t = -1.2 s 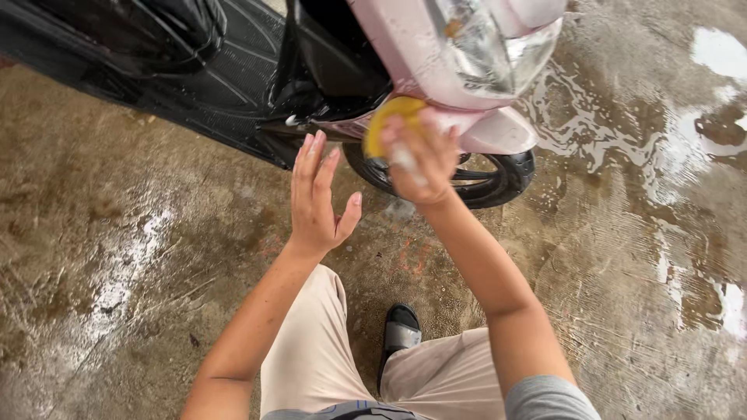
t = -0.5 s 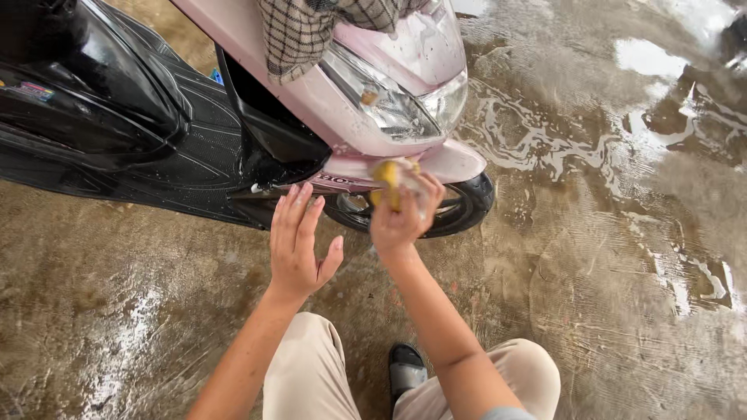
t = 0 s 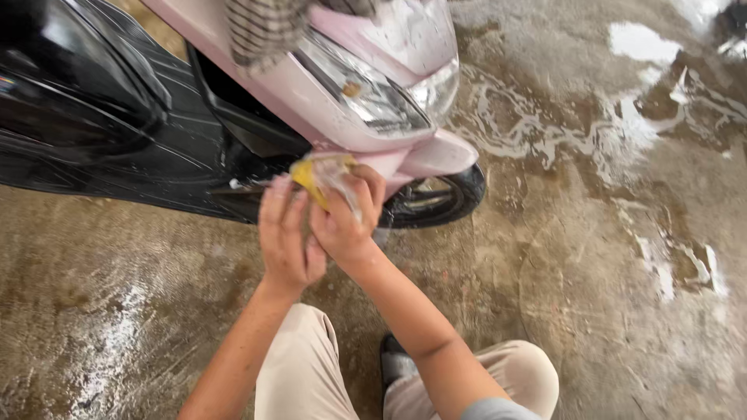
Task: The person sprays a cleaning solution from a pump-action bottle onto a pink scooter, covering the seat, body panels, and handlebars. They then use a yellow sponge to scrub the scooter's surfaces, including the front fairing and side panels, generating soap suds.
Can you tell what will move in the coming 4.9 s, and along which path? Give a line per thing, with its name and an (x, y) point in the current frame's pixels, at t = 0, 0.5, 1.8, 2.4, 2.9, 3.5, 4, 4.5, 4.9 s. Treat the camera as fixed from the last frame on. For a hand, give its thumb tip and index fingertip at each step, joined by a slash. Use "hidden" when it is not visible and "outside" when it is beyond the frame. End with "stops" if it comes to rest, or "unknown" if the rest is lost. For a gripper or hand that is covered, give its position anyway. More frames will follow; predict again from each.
yellow sponge: (319, 177) (364, 180) (302, 224) (375, 116) (308, 121) (245, 122) (442, 80) (382, 142) (305, 193)
left hand: (322, 227)/(302, 187) (332, 226)/(292, 182) (309, 257)/(277, 206) (359, 166)/(360, 129) (335, 184)/(299, 148) (330, 154)/(301, 126) (350, 182)/(316, 142) (346, 218)/(305, 146) (297, 250)/(245, 181)
right hand: (337, 184)/(339, 184) (353, 181)/(363, 177) (326, 224)/(314, 201) (353, 155)/(405, 93) (325, 123)/(338, 80) (272, 148)/(266, 95) (444, 76)/(447, 58) (381, 149)/(398, 121) (278, 210)/(263, 189)

